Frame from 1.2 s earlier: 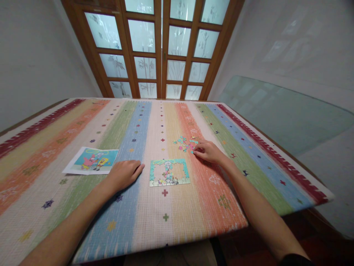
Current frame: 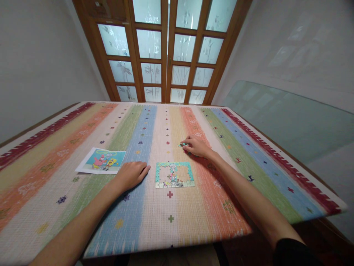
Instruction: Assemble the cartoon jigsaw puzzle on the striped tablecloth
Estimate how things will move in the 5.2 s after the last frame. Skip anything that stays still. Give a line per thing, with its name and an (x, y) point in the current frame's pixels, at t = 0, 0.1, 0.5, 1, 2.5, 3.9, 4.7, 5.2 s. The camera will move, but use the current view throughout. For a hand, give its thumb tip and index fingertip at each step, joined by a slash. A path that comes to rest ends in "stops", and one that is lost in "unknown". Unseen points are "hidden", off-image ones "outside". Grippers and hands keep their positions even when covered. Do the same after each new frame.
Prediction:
teal jigsaw piece: (182, 145) (182, 144) (182, 146) (186, 152) (177, 173) (176, 173) (175, 169) (175, 170)
right hand: (183, 147)/(180, 147) (182, 147)/(178, 147) (181, 147)/(182, 146) (186, 156)/(183, 153) (178, 182)/(178, 177) (178, 181)/(180, 179) (178, 190)/(173, 169) (178, 188)/(173, 172)

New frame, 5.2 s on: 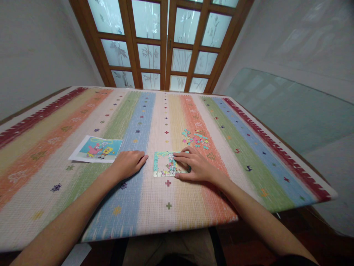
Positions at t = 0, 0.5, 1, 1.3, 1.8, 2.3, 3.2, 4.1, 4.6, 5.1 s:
right hand: (176, 177)/(172, 161) (176, 178)/(172, 164) (190, 156)/(187, 150) (202, 146)/(198, 144) (206, 149)/(203, 145) (207, 149)/(206, 151) (204, 148)/(207, 151) (207, 145)/(206, 148) (203, 141)/(200, 140) (186, 146)/(184, 142)

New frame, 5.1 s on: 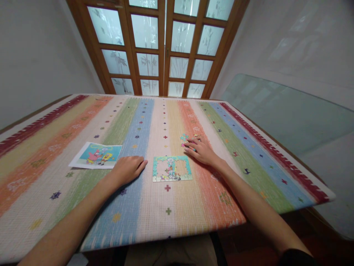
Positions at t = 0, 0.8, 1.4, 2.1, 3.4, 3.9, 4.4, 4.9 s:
yellow and teal jigsaw piece: hidden (188, 142) (187, 141) (184, 146) (177, 165) stops
right hand: (185, 150)/(183, 147) (189, 142)/(187, 143) (188, 143)/(187, 143) (185, 148)/(181, 147) (178, 168)/(179, 172) stops

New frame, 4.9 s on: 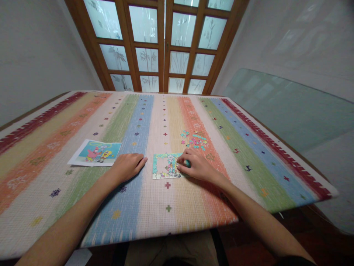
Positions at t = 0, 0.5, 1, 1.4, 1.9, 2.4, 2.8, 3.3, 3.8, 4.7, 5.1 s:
right hand: (179, 166)/(179, 167) (182, 166)/(177, 169) (182, 167)/(176, 172) (179, 169)/(177, 174) (183, 162)/(178, 160) (208, 143)/(205, 140) (209, 142)/(204, 141) (209, 145)/(205, 144) (212, 148)/(209, 147) (212, 148)/(210, 149) (205, 149)/(208, 151)

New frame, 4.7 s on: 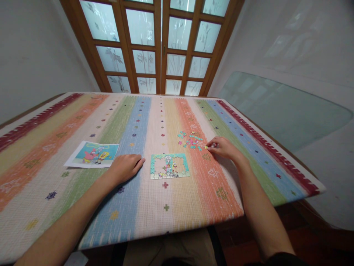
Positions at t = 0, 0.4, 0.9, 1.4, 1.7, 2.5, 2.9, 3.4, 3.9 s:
yellow jigsaw piece: (206, 147) (202, 149) (179, 164) stops
right hand: (208, 148)/(207, 149) (202, 150)/(204, 151) (181, 163)/(180, 165) (178, 164)/(178, 167) (179, 164)/(179, 166) (179, 162)/(179, 166) (183, 165)/(181, 165) (182, 166)/(181, 166) (185, 156)/(184, 157)

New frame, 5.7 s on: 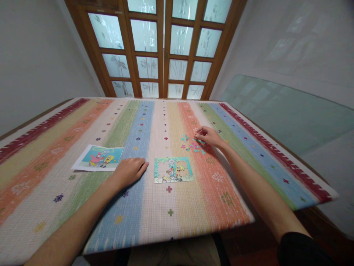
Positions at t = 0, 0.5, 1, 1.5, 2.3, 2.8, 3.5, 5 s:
yellow patterned jigsaw piece: (196, 137) (185, 153) (178, 172) stops
right hand: (195, 136)/(196, 136) (185, 153)/(185, 153) (180, 172)/(178, 174) (181, 173)/(178, 175) (181, 171)/(180, 174) (178, 172)/(181, 173) (178, 170)/(182, 172) (195, 141)/(194, 140)

